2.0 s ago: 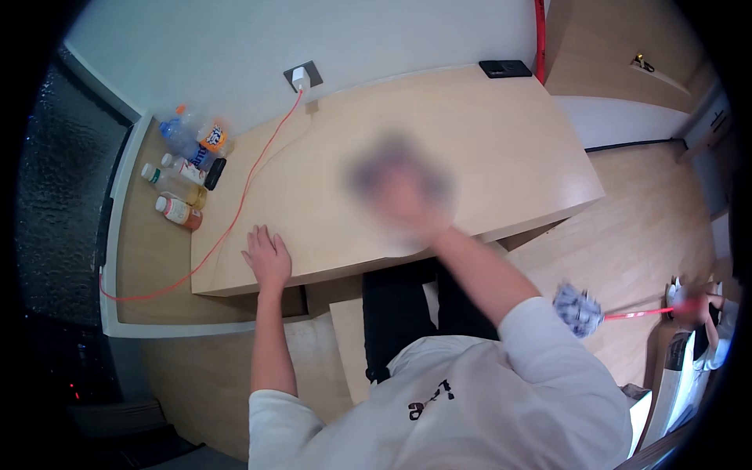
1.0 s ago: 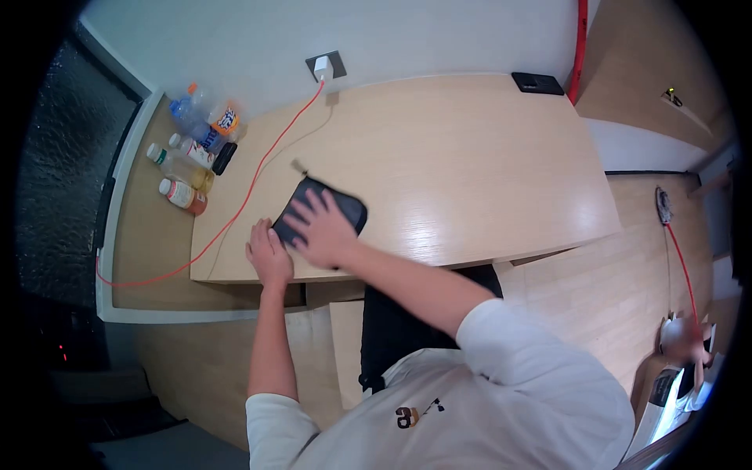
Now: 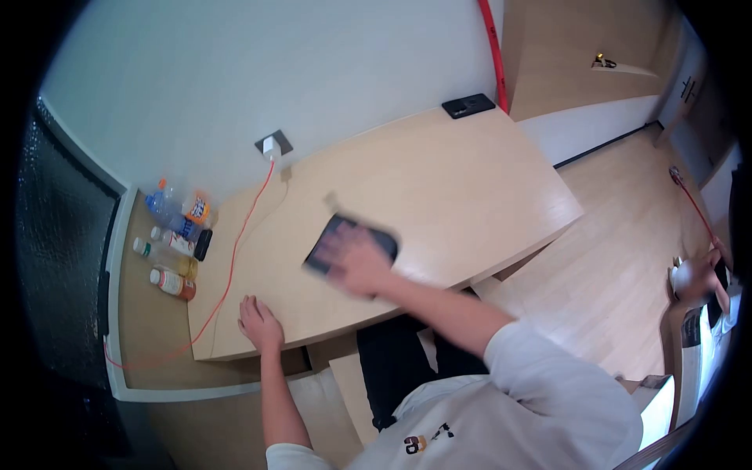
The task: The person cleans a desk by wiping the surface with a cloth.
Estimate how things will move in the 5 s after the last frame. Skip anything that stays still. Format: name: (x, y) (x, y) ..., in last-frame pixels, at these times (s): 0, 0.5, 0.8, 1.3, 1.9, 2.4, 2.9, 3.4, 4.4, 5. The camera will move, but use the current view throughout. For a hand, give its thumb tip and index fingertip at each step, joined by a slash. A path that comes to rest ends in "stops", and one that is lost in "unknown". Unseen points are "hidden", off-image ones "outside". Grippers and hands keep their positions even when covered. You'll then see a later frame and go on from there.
dark gray cleaning cloth: (353, 250) (464, 222) (496, 160) (349, 252) (520, 188) (429, 155) (292, 273) (458, 213) (262, 208) (428, 132)
left hand: (260, 304)/(252, 298) (264, 306)/(252, 299) (263, 305)/(250, 298) (248, 343)/(237, 320) (290, 301)/(297, 271) (266, 267)/(254, 249) (246, 264)/(240, 252) (253, 276)/(241, 264) (246, 280)/(226, 264) (243, 280)/(231, 263)
right hand: (336, 270)/(326, 249) (448, 233)/(442, 210) (469, 155)/(475, 138) (326, 274)/(316, 250) (499, 187)/(503, 165) (410, 159)/(408, 139) (274, 298)/(267, 273) (433, 216)/(435, 192) (246, 219)/(247, 202) (403, 131)/(415, 115)

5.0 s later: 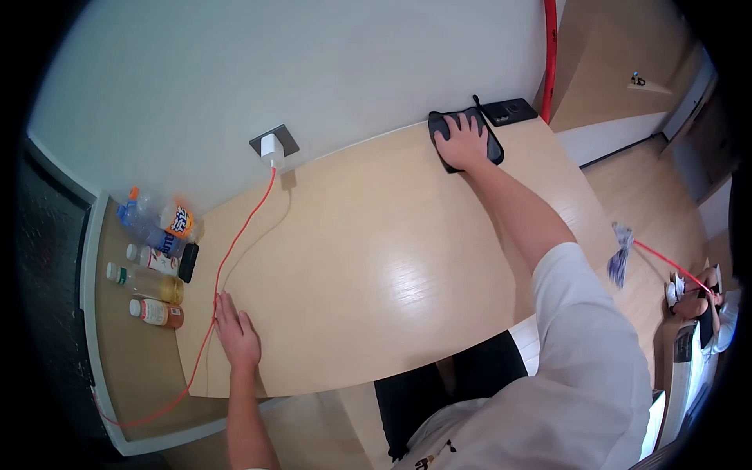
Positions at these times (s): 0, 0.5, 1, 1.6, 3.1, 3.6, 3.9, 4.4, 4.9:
dark gray cleaning cloth: (465, 139) (481, 159) (557, 270) (497, 175) (585, 239) (555, 160) (549, 147) (581, 196) (598, 238)
left hand: (240, 315)/(223, 293) (242, 314)/(223, 295) (241, 312)/(224, 297) (240, 314)/(224, 298) (238, 313)/(224, 308) (236, 316)/(226, 310) stops
right hand: (437, 135)/(450, 116) (455, 161)/(462, 137) (537, 282)/(543, 247) (475, 176)/(477, 149) (566, 230)/(572, 204) (536, 151)/(538, 133) (533, 140)/(534, 122) (570, 195)/(573, 171) (591, 246)/(598, 218)

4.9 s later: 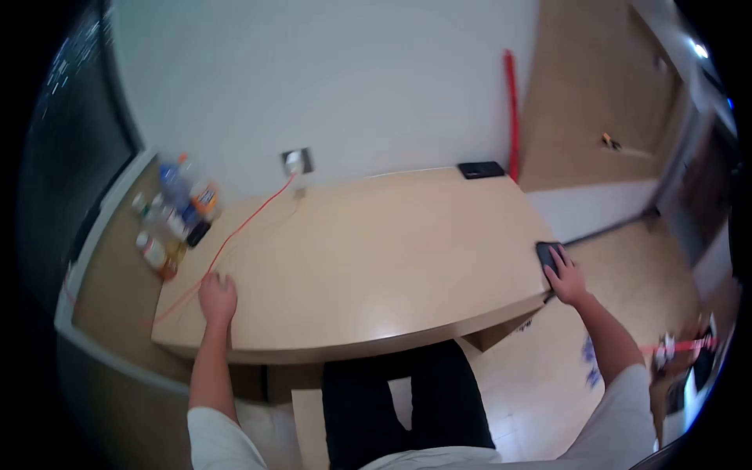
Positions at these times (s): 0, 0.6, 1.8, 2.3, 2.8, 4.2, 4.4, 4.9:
dark gray cleaning cloth: (553, 264) (465, 220) (516, 203) (519, 202) (518, 206) (523, 215) (531, 230) (544, 255)
right hand: (546, 270)/(553, 248) (443, 226)/(449, 206) (507, 197)/(513, 186) (503, 195)/(511, 185) (503, 195)/(512, 185) (506, 209)/(513, 198) (515, 223)/(522, 210) (526, 247)/(536, 232)

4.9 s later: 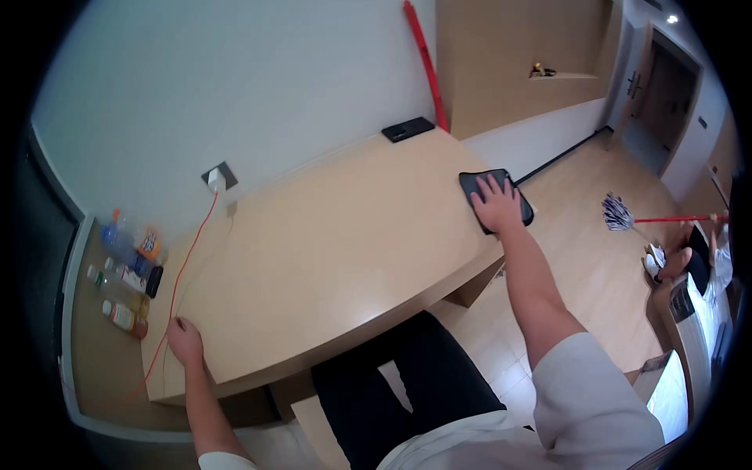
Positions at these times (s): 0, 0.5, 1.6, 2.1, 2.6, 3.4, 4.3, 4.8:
dark gray cleaning cloth: (496, 200) (483, 179) (435, 143) (356, 187) (437, 168) (445, 155) (467, 180) (439, 154)
left hand: (180, 319)/(180, 324) (187, 319)/(184, 319) (190, 312)/(187, 309) (191, 317)/(189, 313) (190, 324)/(184, 317) stops
right hand: (473, 196)/(481, 178) (462, 176)/(470, 158) (416, 142)/(425, 131) (334, 193)/(336, 174) (415, 168)/(417, 152) (424, 153)/(427, 139) (449, 183)/(445, 165) (417, 154)/(420, 140)

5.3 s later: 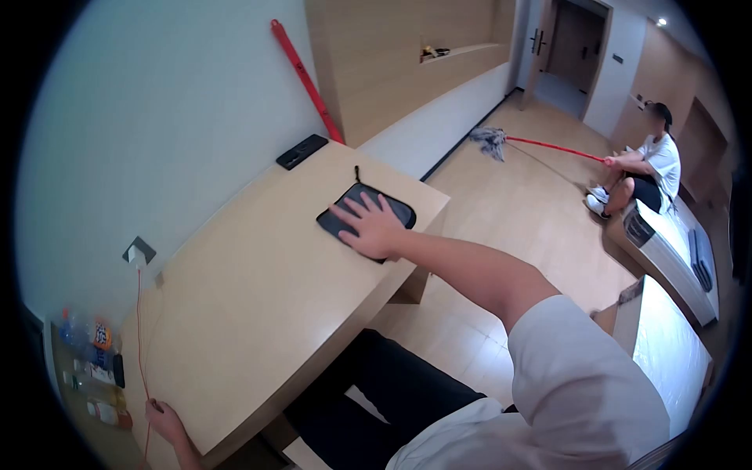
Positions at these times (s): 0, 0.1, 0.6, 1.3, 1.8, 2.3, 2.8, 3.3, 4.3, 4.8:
dark gray cleaning cloth: (367, 220) (368, 227) (347, 213) (316, 178) (378, 203) (290, 312) (268, 337) (299, 206) (157, 345) (276, 223)
left hand: (157, 403)/(152, 400) (157, 403)/(152, 400) (157, 407)/(152, 403) (158, 407)/(151, 401) (158, 406)/(153, 402) (171, 410)/(159, 408) (171, 411)/(160, 410) stops
right hand: (341, 233)/(334, 209) (344, 242)/(334, 221) (318, 225)/(310, 209) (290, 187)/(289, 173) (352, 217)/(347, 197) (280, 347)/(261, 322) (265, 354)/(240, 326) (284, 214)/(280, 194) (150, 359)/(143, 339) (255, 234)/(255, 211)

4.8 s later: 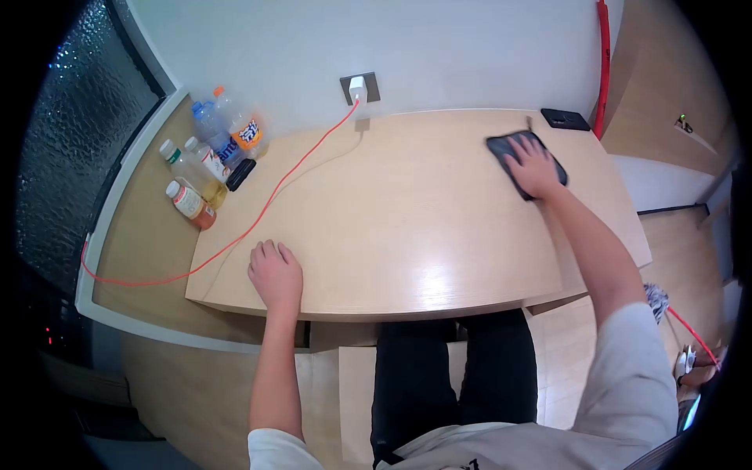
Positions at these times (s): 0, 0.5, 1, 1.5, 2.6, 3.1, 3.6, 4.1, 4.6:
dark gray cleaning cloth: (526, 163) (368, 200) (504, 187) (601, 209) (520, 234) (342, 202) (279, 206) (266, 226) (338, 199)
left hand: (280, 246)/(272, 245) (269, 239)/(273, 237) (288, 244)/(280, 241) (290, 245)/(282, 241) (544, 248)/(541, 213) (367, 197)/(342, 174) (295, 195)/(270, 183) (283, 212)/(260, 197) (353, 195)/(331, 172)
right hand: (504, 158)/(511, 138) (346, 217)/(347, 192) (483, 188)/(487, 166) (580, 199)/(591, 181) (604, 214)/(611, 196) stops

